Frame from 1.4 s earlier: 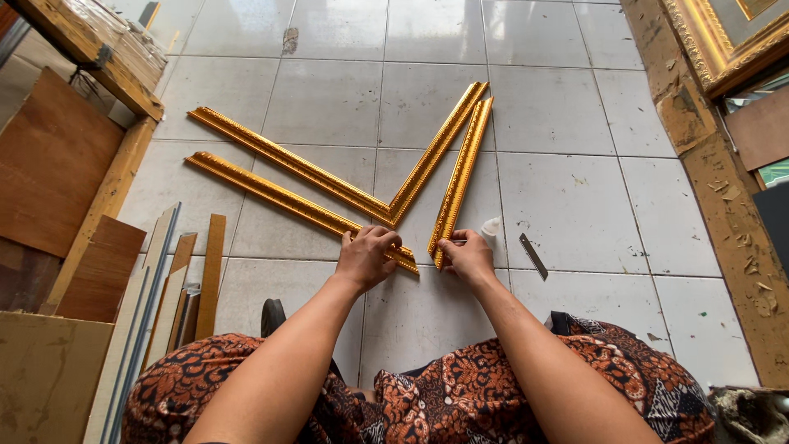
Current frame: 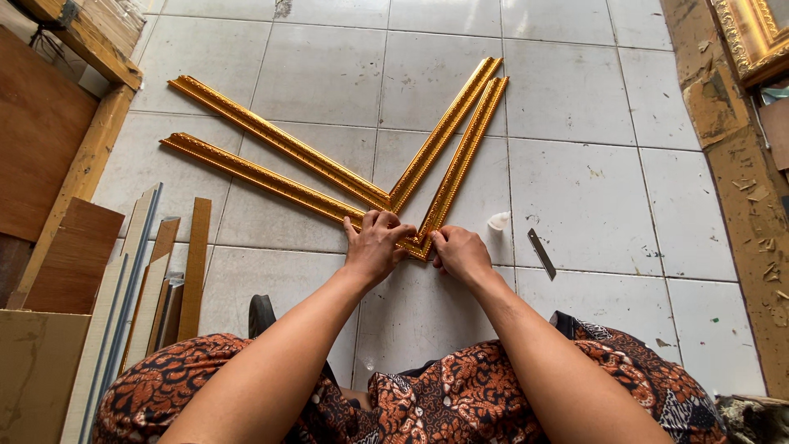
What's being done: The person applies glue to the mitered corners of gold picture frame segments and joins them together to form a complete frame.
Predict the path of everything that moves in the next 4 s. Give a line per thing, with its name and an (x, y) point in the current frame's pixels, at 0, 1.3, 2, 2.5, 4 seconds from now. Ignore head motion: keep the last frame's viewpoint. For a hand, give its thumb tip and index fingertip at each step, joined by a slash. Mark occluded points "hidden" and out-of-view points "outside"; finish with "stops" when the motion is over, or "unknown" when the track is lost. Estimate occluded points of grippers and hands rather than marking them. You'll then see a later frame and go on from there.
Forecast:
small white glue bottle: (498, 223) (498, 223) (498, 223) (498, 223) (433, 285)
left hand: (404, 255)/(412, 234) (410, 244)/(438, 240) (409, 244)/(428, 241) (413, 245)/(432, 242) (412, 242)/(434, 252)
right hand: (432, 233)/(431, 251) (434, 253)/(429, 260) (433, 249)/(428, 262) (433, 251)/(425, 263) (424, 296)/(439, 292)

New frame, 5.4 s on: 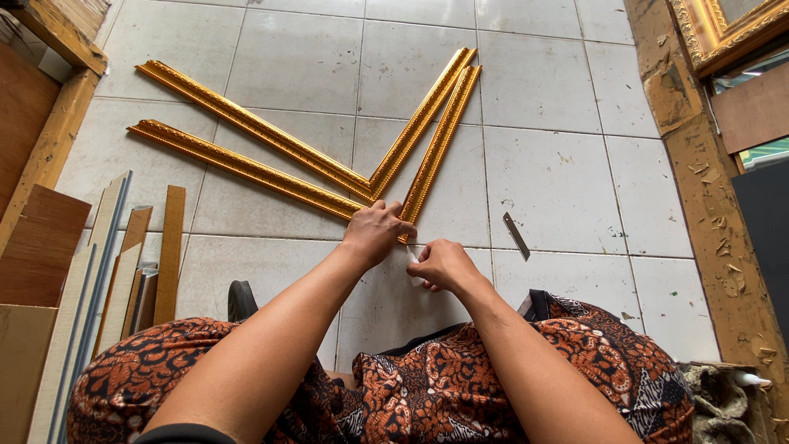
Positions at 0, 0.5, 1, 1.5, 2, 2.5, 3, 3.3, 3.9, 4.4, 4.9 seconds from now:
short gold frame molding: (441, 147) (441, 147) (442, 147) (440, 148) (439, 148) (440, 149) (441, 148) (440, 148) (440, 151) (449, 164) (451, 170)
small white glue bottle: (414, 265) (414, 265) (415, 265) (460, 214) stops
left hand: (390, 226)/(414, 238) (390, 226)/(413, 239) (390, 226)/(413, 238) (390, 229)/(411, 239) (392, 229)/(414, 238) (393, 231)/(409, 240) (387, 231)/(416, 233) (406, 243)/(413, 239) (367, 231)/(380, 218) (364, 245)/(382, 224) (345, 210)/(322, 228)
right hand: (407, 274)/(420, 271) (407, 273)/(420, 271) (407, 273)/(421, 271) (454, 222)/(462, 210) (408, 248)/(425, 233) (417, 255)/(426, 238) (432, 229)/(426, 230) (444, 223)/(429, 233) (433, 237)/(428, 229) (431, 204)/(413, 216) (416, 208)/(411, 224)

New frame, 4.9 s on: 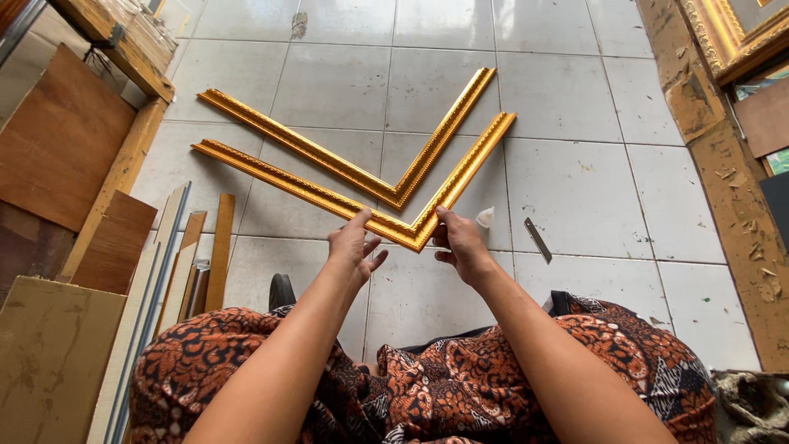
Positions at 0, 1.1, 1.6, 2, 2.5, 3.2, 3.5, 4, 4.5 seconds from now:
long gold frame molding: (304, 192) (332, 73) (346, 76) (339, 80) (353, 81) (382, 87) (382, 93) (399, 93) (407, 96)
short gold frame molding: (469, 173) (577, 188) (590, 209) (587, 225) (577, 264) (489, 318) (489, 322) (464, 325) (464, 329)
left hand: (371, 209)/(351, 228) (400, 189)/(358, 144) (398, 208)/(354, 134) (423, 229)/(413, 173) (414, 222)/(405, 195) (406, 235)/(405, 207) (403, 235)/(401, 210) (404, 237)/(405, 214) (405, 240)/(407, 216)
right hand: (436, 208)/(431, 223) (427, 214)/(427, 200) (431, 215)/(433, 204) (424, 217)/(427, 207) (417, 222)/(423, 204) (492, 234)/(508, 208) (479, 214)/(482, 203) (468, 221)/(466, 209) (429, 210)/(437, 224)

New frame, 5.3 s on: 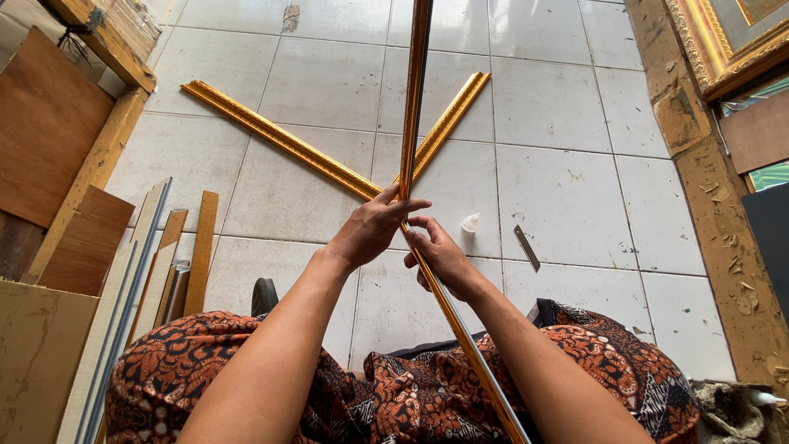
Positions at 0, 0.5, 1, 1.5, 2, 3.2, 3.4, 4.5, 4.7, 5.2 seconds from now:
short gold frame molding: (465, 339) (466, 339) (468, 339) (472, 338) (470, 337) (450, 345) (447, 344) (441, 342) stops
small white glue bottle: (469, 226) (469, 226) (469, 226) (469, 226) (469, 226) (469, 226) (469, 226) (435, 242) (431, 242) (429, 236)
left hand: (403, 212)/(433, 204) (407, 214)/(434, 210) (405, 212)/(431, 207) (406, 213)/(432, 206) (389, 232)/(435, 204) (396, 251)/(409, 232) (395, 254)/(410, 233) (394, 248)/(407, 227) stops
right hand: (407, 232)/(408, 221) (409, 235)/(410, 223) (407, 236)/(407, 224) (405, 236)/(406, 225) (408, 235)/(417, 218) (401, 241)/(409, 233) (425, 224)/(423, 230) (431, 250)/(427, 245) (424, 248)/(421, 242) (422, 244)/(418, 238)

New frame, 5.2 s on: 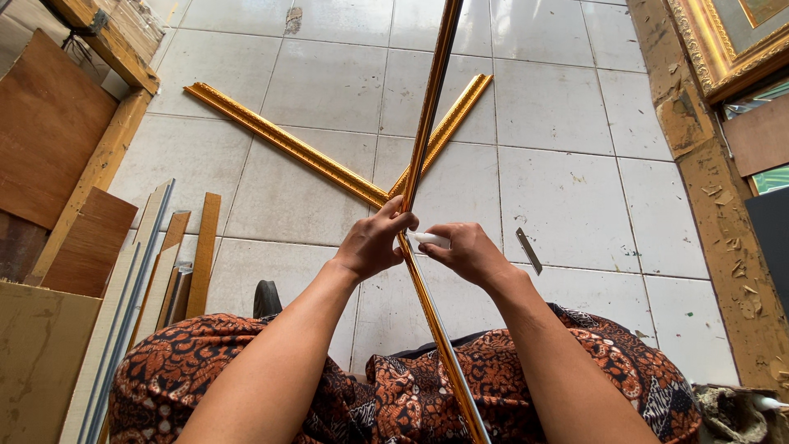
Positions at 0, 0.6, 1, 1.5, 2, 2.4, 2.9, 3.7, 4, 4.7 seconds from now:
long gold frame molding: (429, 109) (427, 109) (424, 107) (420, 106) (417, 106) (415, 105) (416, 105) (338, 89) (339, 93) (351, 93)
short gold frame molding: (444, 345) (445, 346) (448, 345) (452, 344) (453, 344) (454, 344) (459, 342) (588, 185) (547, 167) (552, 177)
small white glue bottle: (433, 239) (430, 238) (432, 237) (475, 224) (478, 228) (478, 228) (478, 228) hidden hidden hidden
left hand: (396, 249)/(411, 229) (397, 249)/(410, 229) (397, 248)/(411, 227) (398, 249)/(411, 226) (398, 247)/(410, 224) (399, 246)/(411, 223) (396, 247)/(410, 224) (417, 227)/(376, 171) (386, 180)/(382, 181) (386, 182)/(389, 183)
right hand: (426, 247)/(421, 240) (423, 245)/(420, 243) (426, 245)/(423, 239) (469, 231)/(469, 216) (492, 222)/(505, 202) (433, 239)/(411, 229) (436, 244)/(420, 237) (434, 218)/(431, 220) (452, 204)/(445, 221) (450, 208)/(442, 222)

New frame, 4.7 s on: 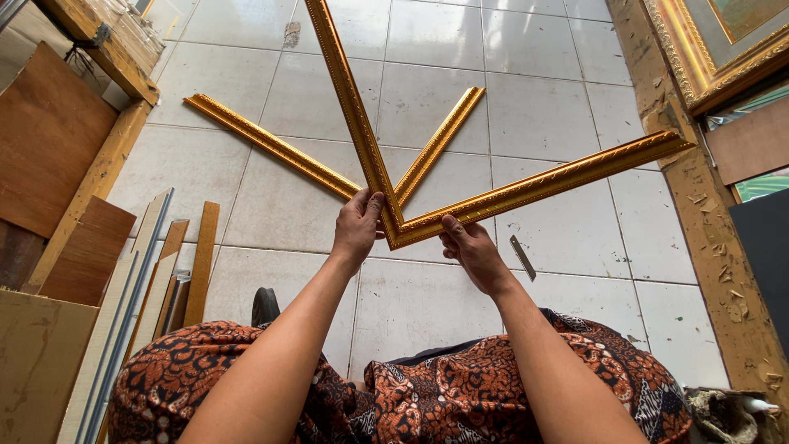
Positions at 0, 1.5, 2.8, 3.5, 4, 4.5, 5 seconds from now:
long gold frame molding: (349, 105) (381, 124) (415, 137) (431, 140) stops
short gold frame molding: (542, 186) (565, 159) (261, 171) (288, 194) (288, 195) stops
small white glue bottle: hidden hidden (428, 215) (415, 234) (416, 236) (418, 237) (423, 242)
left hand: (382, 191)/(385, 192) (423, 236)/(435, 195) (360, 201)/(341, 193) (366, 209)/(348, 207) stops
right hand: (445, 216)/(438, 230) (449, 201)/(448, 220) (421, 223)/(425, 215) (410, 238)/(412, 234) (410, 242)/(413, 238) (410, 241)/(415, 240) (411, 245)/(420, 249)

